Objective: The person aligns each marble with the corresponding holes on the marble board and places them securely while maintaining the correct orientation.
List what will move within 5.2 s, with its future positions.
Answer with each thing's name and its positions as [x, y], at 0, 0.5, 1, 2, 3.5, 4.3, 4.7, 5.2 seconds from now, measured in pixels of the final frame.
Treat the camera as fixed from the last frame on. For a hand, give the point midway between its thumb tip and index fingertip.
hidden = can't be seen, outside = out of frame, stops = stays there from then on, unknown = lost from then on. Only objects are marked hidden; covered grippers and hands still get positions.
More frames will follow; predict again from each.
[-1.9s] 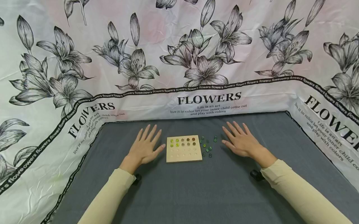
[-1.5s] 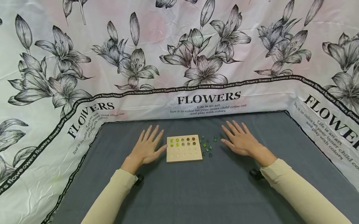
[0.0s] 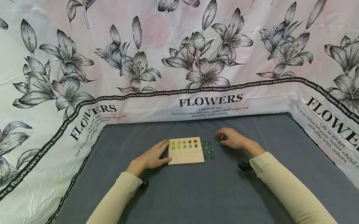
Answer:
green glass marble: [218, 139] [217, 139] [219, 141] [215, 143] [194, 150] [181, 151] [176, 152] [174, 152]
right hand: [220, 139] [219, 139] [221, 141] [218, 144] [195, 150] [183, 151] [178, 151] [177, 151]

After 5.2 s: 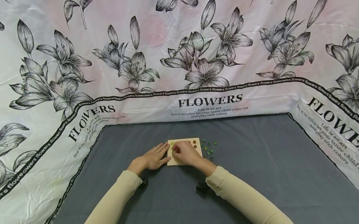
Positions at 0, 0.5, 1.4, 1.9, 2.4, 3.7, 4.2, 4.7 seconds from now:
green glass marble: [215, 143] [215, 143] [215, 143] [215, 143] [215, 143] [215, 144] [210, 145] [201, 150]
right hand: [176, 152] [175, 152] [189, 152] [204, 148] [215, 144] [217, 143] [212, 145] [203, 149]

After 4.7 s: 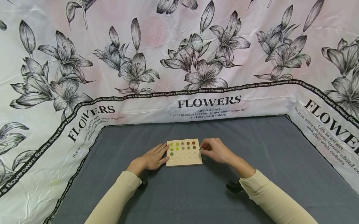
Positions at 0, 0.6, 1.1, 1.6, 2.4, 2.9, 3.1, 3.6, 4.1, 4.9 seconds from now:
green glass marble: [200, 150] [189, 154] [179, 156] [173, 157] stops
right hand: [203, 150] [191, 154] [180, 157] [175, 157] [175, 158] [187, 157] [194, 155] [210, 149] [214, 149] [212, 152]

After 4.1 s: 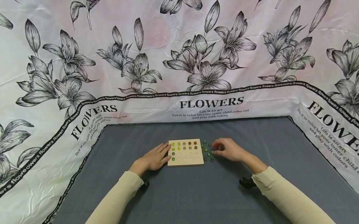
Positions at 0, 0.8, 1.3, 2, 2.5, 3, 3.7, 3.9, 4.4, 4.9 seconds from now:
green glass marble: [213, 152] [212, 154] [211, 152] [198, 153] [192, 153] [186, 154] [181, 154] stops
right hand: [215, 150] [213, 153] [213, 152] [200, 153] [194, 152] [188, 154] [182, 154] [182, 153] [181, 154] [186, 154]

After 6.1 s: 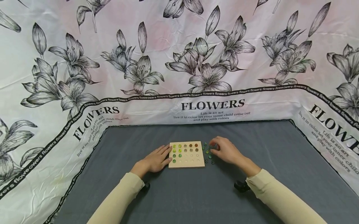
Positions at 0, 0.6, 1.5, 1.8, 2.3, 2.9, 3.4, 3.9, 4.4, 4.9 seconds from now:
green glass marble: [210, 147] [210, 147] [209, 147] [205, 149] [197, 150] [187, 155] [183, 159] [181, 159] stops
right hand: [212, 148] [211, 147] [211, 147] [207, 149] [199, 150] [190, 156] [185, 159] [183, 160] [183, 160] [191, 159]

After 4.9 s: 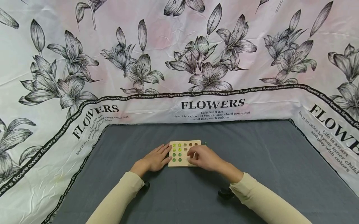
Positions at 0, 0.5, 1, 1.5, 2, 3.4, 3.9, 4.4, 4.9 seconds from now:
green glass marble: [205, 143] [205, 143] [205, 143] [205, 143] [205, 143] [207, 148] [205, 150] [197, 154] [190, 156]
right hand: [191, 158] [207, 152] [213, 147] [212, 143] [209, 143] [210, 148] [207, 150] [199, 154] [193, 156]

